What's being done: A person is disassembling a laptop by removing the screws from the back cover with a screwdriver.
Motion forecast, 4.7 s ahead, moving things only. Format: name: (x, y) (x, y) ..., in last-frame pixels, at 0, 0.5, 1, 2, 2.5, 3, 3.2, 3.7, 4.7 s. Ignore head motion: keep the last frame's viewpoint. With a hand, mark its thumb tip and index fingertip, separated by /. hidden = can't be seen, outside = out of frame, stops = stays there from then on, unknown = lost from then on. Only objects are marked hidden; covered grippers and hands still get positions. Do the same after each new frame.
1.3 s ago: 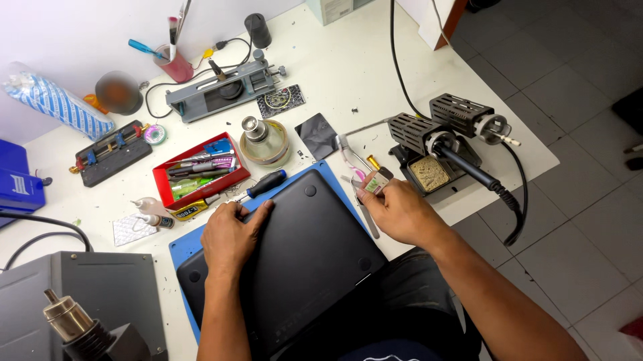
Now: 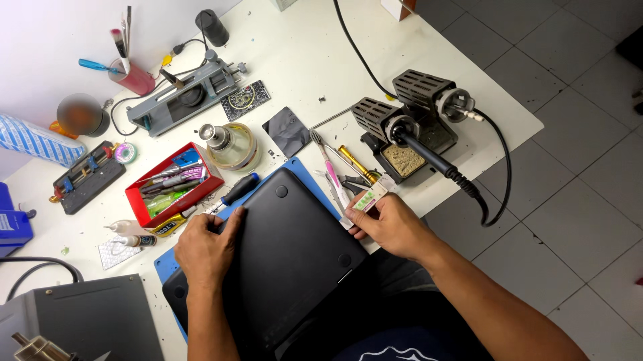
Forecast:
black laptop back cover: (269, 261) (269, 261) (269, 261) (270, 261) (274, 258) (282, 247) (277, 244) (278, 239) (267, 172)
flat metal pry tool with green label: (369, 199) (368, 198) (366, 197) (382, 221) (375, 208) (384, 194) (384, 182) (388, 181) (406, 225)
left hand: (241, 209)/(221, 230) (241, 209)/(220, 230) (241, 209)/(220, 230) (240, 207)/(220, 230) (231, 210)/(219, 230) (206, 227)/(204, 236) (183, 242)/(192, 255) (161, 230)/(167, 250) (170, 313)/(106, 285)
right hand: (346, 209)/(348, 211) (351, 213)/(351, 216) (347, 209)/(347, 212) (357, 238)/(356, 240) (350, 233)/(350, 222) (365, 219)/(362, 211) (366, 214)/(362, 203) (367, 209)/(373, 215) (341, 227)/(366, 223)

